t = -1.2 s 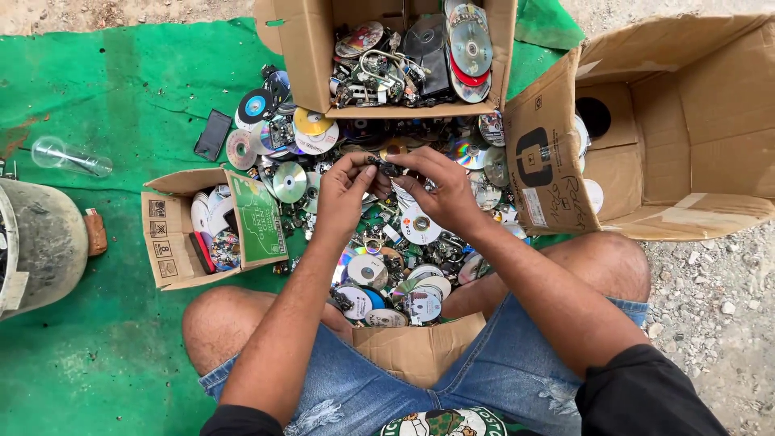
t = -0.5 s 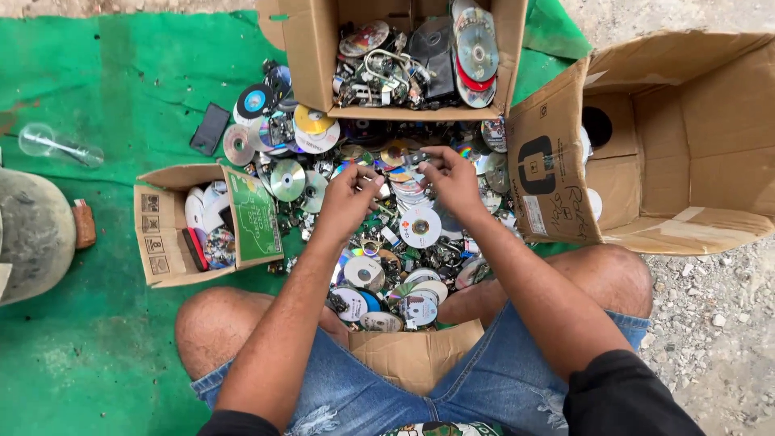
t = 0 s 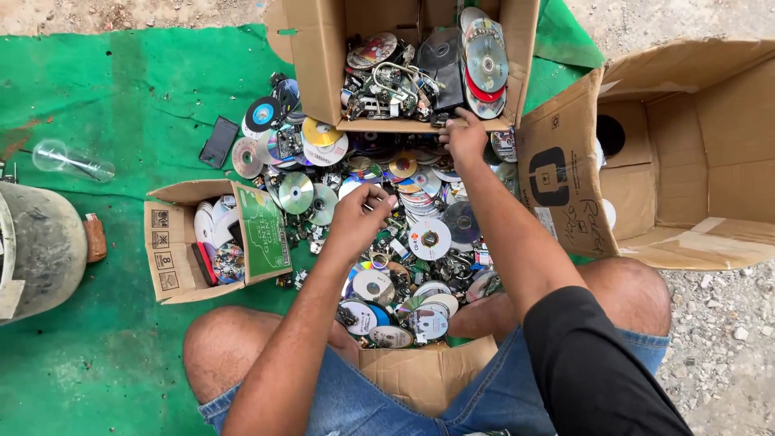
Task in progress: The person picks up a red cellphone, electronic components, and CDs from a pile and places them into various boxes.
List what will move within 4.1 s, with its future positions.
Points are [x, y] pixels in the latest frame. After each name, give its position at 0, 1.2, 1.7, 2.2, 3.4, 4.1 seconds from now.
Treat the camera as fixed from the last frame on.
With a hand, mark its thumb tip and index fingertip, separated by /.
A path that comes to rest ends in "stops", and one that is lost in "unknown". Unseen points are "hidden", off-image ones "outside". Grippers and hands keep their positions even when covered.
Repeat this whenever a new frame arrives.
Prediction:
small circuit board with blue and white ribbon cable: hidden [419, 231] [421, 190] [414, 177] [418, 187] [445, 159]
left hand: [392, 198]/[387, 200] [383, 195]/[380, 193] [415, 213]/[414, 191] [395, 189]/[397, 173] [409, 197]/[408, 185] [411, 195]/[402, 171]
right hand: [448, 121]/[456, 111] [414, 234]/[416, 223] [426, 207]/[437, 181] [416, 197]/[430, 173] [424, 196]/[422, 180] [453, 170]/[459, 156]

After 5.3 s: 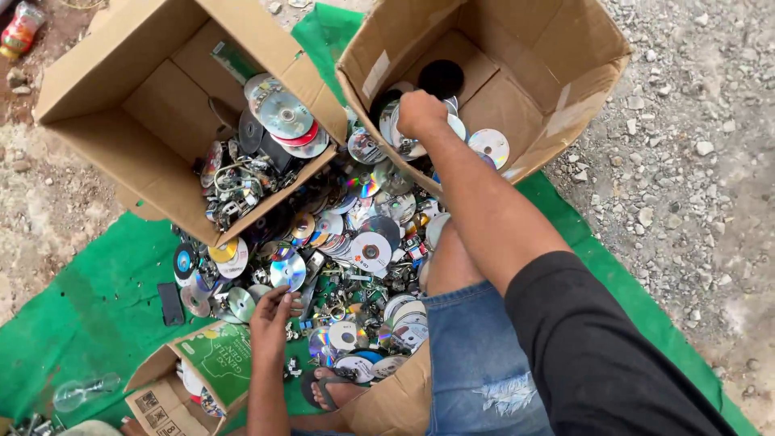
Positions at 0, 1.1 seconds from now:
left hand: [288, 297]/[289, 288] [219, 299]/[218, 289]
right hand: [411, 118]/[408, 112] [364, 308]/[360, 297]

